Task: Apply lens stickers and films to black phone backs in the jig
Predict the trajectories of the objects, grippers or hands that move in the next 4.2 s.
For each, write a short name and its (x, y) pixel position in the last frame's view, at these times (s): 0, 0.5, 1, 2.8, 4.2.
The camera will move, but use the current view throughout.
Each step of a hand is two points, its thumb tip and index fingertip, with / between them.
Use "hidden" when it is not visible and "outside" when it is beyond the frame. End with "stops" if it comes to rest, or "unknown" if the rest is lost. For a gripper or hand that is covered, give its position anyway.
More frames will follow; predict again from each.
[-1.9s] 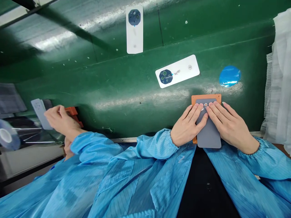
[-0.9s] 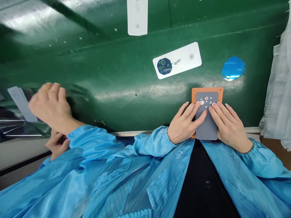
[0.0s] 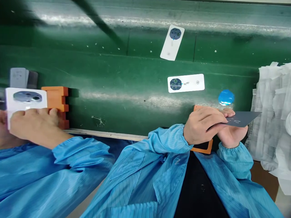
white and grey phone back cover: (239, 119) (249, 124) (250, 127) (252, 45) (252, 45)
white and grey phone back cover: (172, 42) (172, 42) (172, 42) hidden (183, 96)
round camera lens cover: hidden hidden hidden (224, 132) (203, 118)
left hand: (228, 124)/(226, 123) (225, 122)/(224, 121) (226, 127)/(219, 125) unknown
right hand: (236, 117)/(219, 109) (222, 122)/(222, 117) (216, 124)/(216, 121) (231, 138)/(226, 133) (208, 130)/(201, 123)

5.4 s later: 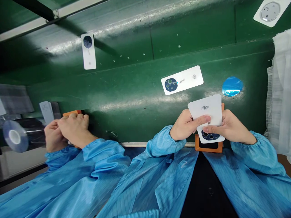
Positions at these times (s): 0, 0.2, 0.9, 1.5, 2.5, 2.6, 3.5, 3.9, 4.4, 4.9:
white and grey phone back cover: (207, 117) (206, 117) (206, 106) (209, 111) (174, 95) (192, 133) (214, 135) (212, 132) (210, 130) (242, 129)
round blue protective film: (211, 134) (210, 133) hidden hidden (231, 86) hidden hidden hidden hidden hidden
left hand: (213, 117)/(210, 122) (210, 115)/(207, 122) (204, 112)/(211, 102) (208, 116)/(214, 101) (170, 102)/(171, 85) (193, 129)/(202, 114) (206, 136)/(214, 128) (202, 131)/(211, 123) (199, 133)/(209, 126) (212, 128)/(214, 109)
right hand: (202, 130)/(201, 129) (208, 128)/(205, 129) (215, 106)/(214, 105) (219, 105)/(214, 103) (242, 89)/(247, 98) (247, 102)/(248, 104) (224, 135)/(214, 128) (221, 130)/(210, 121) (218, 136)/(210, 126) (245, 132)/(252, 129)

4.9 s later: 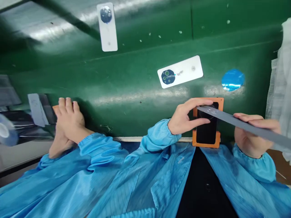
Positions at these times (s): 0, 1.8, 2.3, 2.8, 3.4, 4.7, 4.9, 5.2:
white and grey phone back cover: (241, 125) outside stops
white and grey phone back cover: (107, 27) hidden hidden (172, 83) (167, 87) (204, 105) (197, 91) (199, 93)
round camera lens cover: hidden hidden outside (253, 122) (208, 112) stops
right hand: (244, 128)/(252, 124) outside outside (245, 122)/(239, 120) (214, 120)/(204, 119) (204, 116)/(206, 112) (230, 98)/(239, 89) (213, 99)/(215, 98)

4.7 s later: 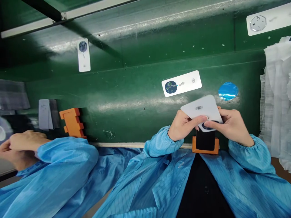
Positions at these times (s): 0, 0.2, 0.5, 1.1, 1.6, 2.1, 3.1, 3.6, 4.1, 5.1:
white and grey phone back cover: (202, 113) (196, 101) (198, 102) (199, 106) (207, 109) (208, 109) (211, 139) (211, 135) (208, 133) (227, 129)
left hand: (208, 118)/(208, 117) (197, 104)/(199, 100) (195, 107)/(202, 101) (198, 110)/(205, 109) (209, 116)/(212, 106) (209, 119)/(212, 106) (205, 141)/(214, 137) (205, 138)/(212, 131) (200, 131)/(207, 122) (207, 129)/(206, 109)
right hand: (203, 122)/(205, 120) (224, 107)/(232, 100) (211, 107)/(212, 107) (211, 105)/(211, 105) (214, 104)/(211, 103) (215, 103)/(212, 104) (224, 137)/(217, 130) (219, 133)/(212, 124) (215, 130)/(207, 120) unknown

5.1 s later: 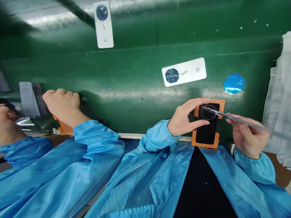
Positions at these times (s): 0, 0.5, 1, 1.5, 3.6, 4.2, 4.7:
white and grey phone back cover: (232, 124) (247, 122) (251, 117) hidden outside stops
white and grey phone back cover: (184, 72) (184, 72) (184, 72) (188, 70) (168, 83) (172, 77) (199, 93)
round camera lens cover: hidden hidden hidden hidden (222, 118) (210, 113) (213, 113)
round blue protective film: hidden hidden hidden hidden (186, 102) (189, 95) (216, 101)
left hand: (210, 123)/(211, 102) (227, 125)/(226, 124) (224, 117)/(219, 116) (190, 84)/(188, 59) (188, 96)/(182, 92) (184, 88)/(184, 91) (201, 97)/(206, 96)

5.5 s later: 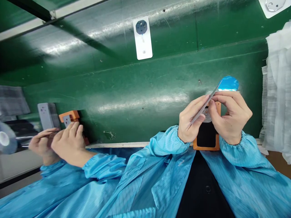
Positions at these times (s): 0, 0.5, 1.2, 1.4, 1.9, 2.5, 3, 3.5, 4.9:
white and grey phone back cover: (205, 105) (178, 93) (212, 134) (211, 132) (208, 129) (211, 131) (245, 112) (250, 116) (244, 22)
white and grey phone back cover: (143, 38) (143, 38) (143, 38) (143, 38) (143, 38) (143, 38) (143, 38) (143, 38) (188, 22)
round blue protective film: (223, 90) (228, 85) hidden hidden hidden hidden hidden hidden hidden
right hand: (213, 100)/(209, 102) (236, 88)/(238, 94) (222, 131)/(213, 125) (221, 130)/(211, 124) (216, 127)/(207, 116) (221, 138)/(211, 132) (241, 113)/(226, 103) (231, 121)/(231, 116) outside

